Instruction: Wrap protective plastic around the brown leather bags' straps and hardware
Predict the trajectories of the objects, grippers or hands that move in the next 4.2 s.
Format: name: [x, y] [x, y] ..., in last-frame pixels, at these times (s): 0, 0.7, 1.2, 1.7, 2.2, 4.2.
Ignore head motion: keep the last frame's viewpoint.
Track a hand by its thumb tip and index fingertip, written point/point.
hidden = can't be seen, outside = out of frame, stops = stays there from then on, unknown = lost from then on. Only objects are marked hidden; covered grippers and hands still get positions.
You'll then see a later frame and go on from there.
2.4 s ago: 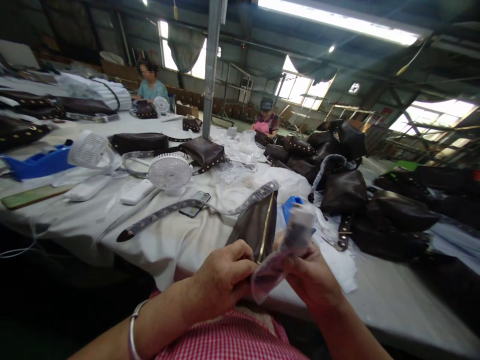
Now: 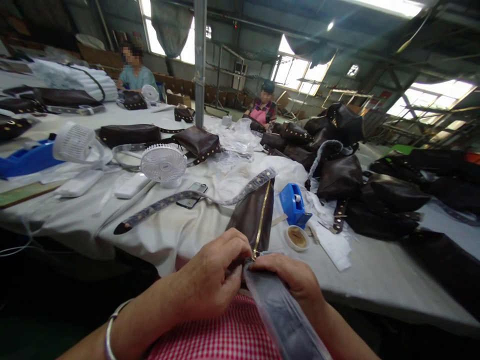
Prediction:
brown leather bag with plastic-wrapped straps: [252, 220] [252, 217] [253, 221] [249, 221] [247, 219] [285, 205]
left hand: [239, 270]/[250, 267] [251, 238]/[246, 246] [246, 236]/[245, 241] [248, 204]/[250, 207] [252, 205]/[254, 207] [205, 142]/[232, 151]
right hand: [258, 290]/[250, 271] [260, 251]/[261, 232] unknown

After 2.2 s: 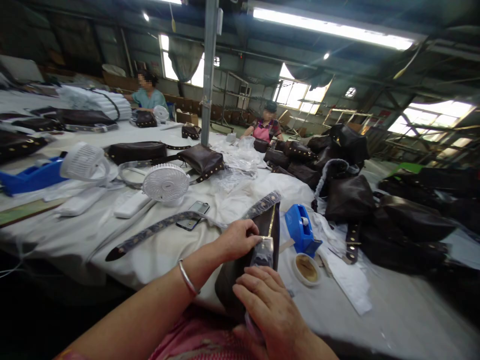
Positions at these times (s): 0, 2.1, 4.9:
brown leather bag with plastic-wrapped straps: [253, 255] [305, 266] [268, 249]
left hand: [259, 236]/[261, 237] [211, 224]/[242, 204] [183, 201]/[181, 205]
right hand: [242, 324]/[234, 291] outside [278, 194]/[268, 207]

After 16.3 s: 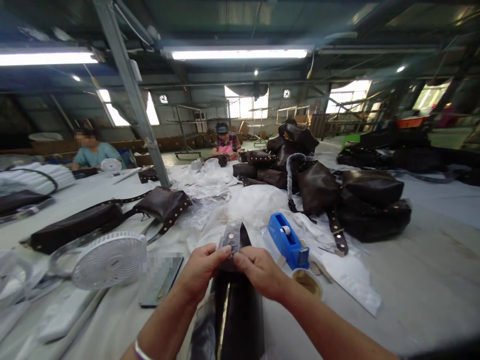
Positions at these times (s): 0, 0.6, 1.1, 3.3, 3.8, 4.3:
brown leather bag with plastic-wrapped straps: [234, 300] [232, 321] [225, 352] [238, 340] [239, 336] [240, 331]
beige paper strip: [272, 269] [272, 269] [272, 269] [272, 269] [272, 269] [262, 284]
left hand: [231, 248]/[229, 258] [232, 256]/[229, 266] [205, 345]/outside outside unknown
right hand: [234, 258]/[239, 273] [230, 264]/[235, 277] [231, 269]/[235, 277] outside [306, 266]/[297, 262] [274, 280]/[272, 282]

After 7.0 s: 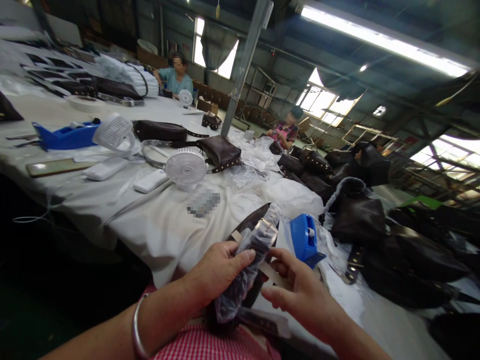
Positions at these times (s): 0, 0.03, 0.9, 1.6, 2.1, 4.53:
brown leather bag with plastic-wrapped straps: [247, 262] [246, 262] [245, 262] [246, 261] [244, 260] [282, 264]
left hand: [258, 252]/[254, 262] [258, 251]/[253, 261] [259, 286]/[257, 286] [271, 282]/[267, 298] [271, 287]/[263, 295] [282, 269]/[266, 285]
right hand: [264, 290]/[262, 255] [267, 297]/[266, 253] [253, 264]/[256, 275] [261, 267]/[258, 269] [266, 269]/[270, 281] [330, 258]/[326, 262]

